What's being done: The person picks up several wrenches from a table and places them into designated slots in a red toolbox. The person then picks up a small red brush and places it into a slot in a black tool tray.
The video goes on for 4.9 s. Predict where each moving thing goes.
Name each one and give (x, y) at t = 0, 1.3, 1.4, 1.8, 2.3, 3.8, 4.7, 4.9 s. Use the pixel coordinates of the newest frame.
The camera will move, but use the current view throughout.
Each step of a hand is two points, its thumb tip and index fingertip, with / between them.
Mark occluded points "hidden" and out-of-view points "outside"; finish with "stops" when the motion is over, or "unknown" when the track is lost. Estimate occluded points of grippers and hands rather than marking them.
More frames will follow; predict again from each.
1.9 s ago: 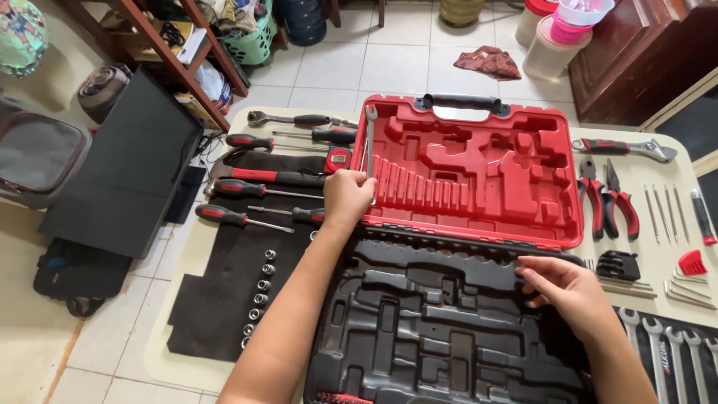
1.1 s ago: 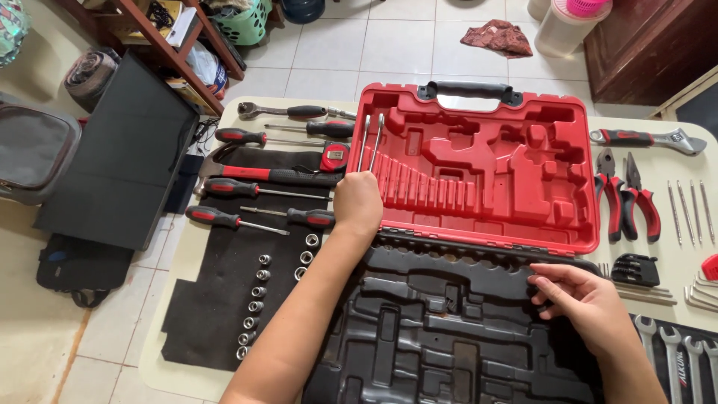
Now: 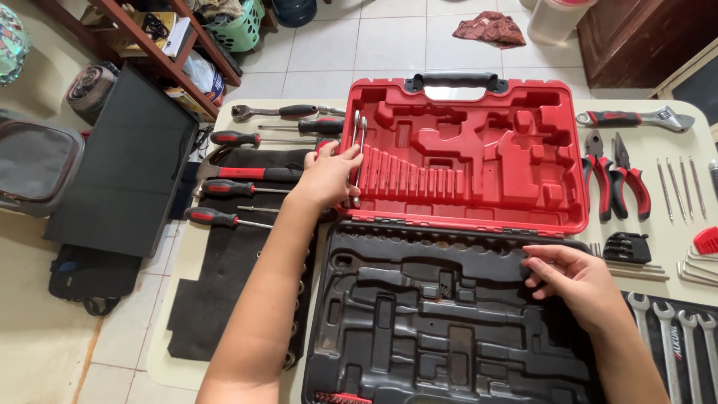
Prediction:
left hand: (356, 192)/(362, 155) (361, 200)/(366, 147) (360, 200)/(366, 145) (368, 187)/(365, 143) (391, 176)/(366, 149) (423, 205)/(403, 172) (421, 210)/(399, 177) (423, 227)/(398, 188)
right hand: (533, 264)/(525, 250) (532, 264)/(525, 251) (533, 264)/(525, 251) (528, 264)/(524, 252) (528, 264)/(527, 252) (587, 317)/(621, 281) (632, 356)/(657, 337) (636, 359)/(656, 338)

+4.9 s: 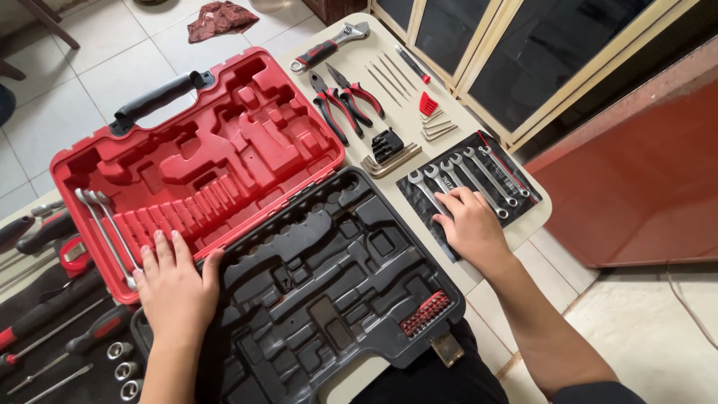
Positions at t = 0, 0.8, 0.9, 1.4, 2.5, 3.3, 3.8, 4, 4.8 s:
silver combination wrench: (436, 203) (435, 202) (436, 202) (435, 202) (447, 172) (372, 191) (319, 214) (296, 225) (240, 273)
left hand: (219, 251)/(173, 233) (218, 257)/(181, 237) (218, 257)/(181, 236) (219, 256)/(181, 236) (217, 256)/(182, 238) (220, 258)/(182, 241) stops
right hand: (436, 218)/(436, 195) (438, 213)/(437, 193) (438, 213)/(436, 195) (437, 211)/(436, 189) (451, 181)/(433, 160) (371, 197)/(355, 174) (322, 212)/(299, 194) (291, 220)/(273, 204) (229, 267)/(213, 250)

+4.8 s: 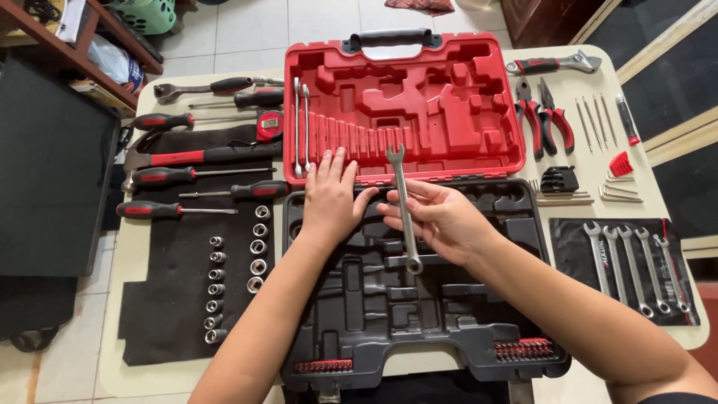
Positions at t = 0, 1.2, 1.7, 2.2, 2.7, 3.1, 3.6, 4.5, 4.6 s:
silver combination wrench: (405, 211) (370, 152) (336, 145) (318, 131) (314, 126) (316, 128) stops
left hand: (377, 191)/(354, 164) (362, 183)/(361, 175) (336, 169)/(336, 169) (317, 151)/(319, 158) (315, 137)/(313, 149) (316, 136)/(314, 147) (319, 144)/(312, 152) (324, 165)/(321, 115) (325, 165)/(322, 116)
right hand: (404, 202)/(393, 181) (356, 163)/(371, 141) (410, 219)/(410, 182) (504, 261)/(501, 235) (512, 263)/(511, 241) (512, 261)/(512, 240) stops

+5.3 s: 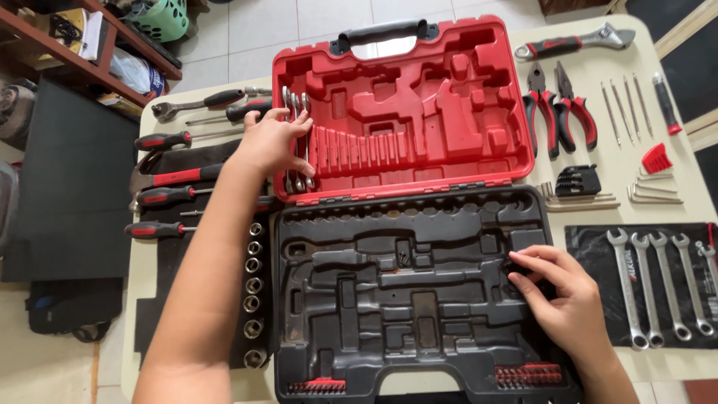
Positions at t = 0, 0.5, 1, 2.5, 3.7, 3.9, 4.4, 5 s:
silver combination wrench: (307, 141) (308, 144) (308, 143) (307, 152) (305, 156) (306, 158) (306, 151) (306, 151)
left hand: (313, 179)/(310, 124) (302, 108)/(313, 101) (305, 106)/(311, 109) (308, 103)/(308, 89) (309, 97)/(306, 90) (302, 99)/(297, 87) (324, 96)/(299, 77) (327, 88)/(298, 79)

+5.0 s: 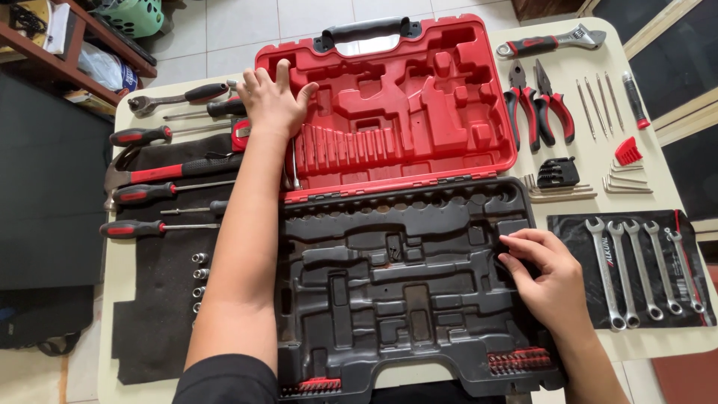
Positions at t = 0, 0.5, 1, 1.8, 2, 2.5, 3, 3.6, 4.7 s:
left hand: (315, 82)/(285, 73) (312, 77)/(281, 73) (309, 74)/(282, 67) (368, 203)/(342, 157) (374, 218)/(352, 175) stops
right hand: (503, 257)/(502, 241) (506, 254)/(504, 238) (505, 253)/(503, 239) (510, 260)/(511, 249) (517, 262)/(519, 248) (575, 258)/(582, 243) (606, 268)/(619, 254) (597, 271)/(610, 257) (612, 267)/(612, 260)

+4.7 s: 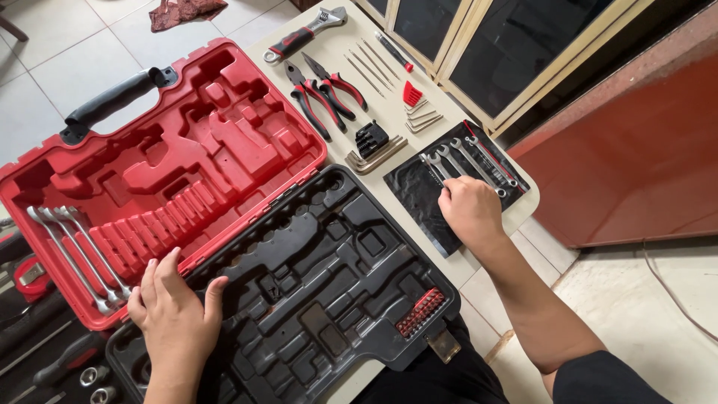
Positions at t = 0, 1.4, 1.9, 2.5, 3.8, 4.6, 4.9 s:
silver combination wrench: (450, 189) (344, 223) (233, 251) (219, 279) (88, 258) (102, 252) (110, 247)
left hand: (223, 280)/(174, 252) (227, 280)/(174, 254) (217, 295)/(188, 271) (255, 316)/(224, 297) (137, 266)/(145, 282) (106, 257)/(117, 277) (120, 255)/(124, 269)
right hand: (447, 191)/(445, 185) (339, 221)/(338, 203) (235, 251)/(236, 234) (217, 299)/(221, 279) (343, 309)/(332, 298) stops

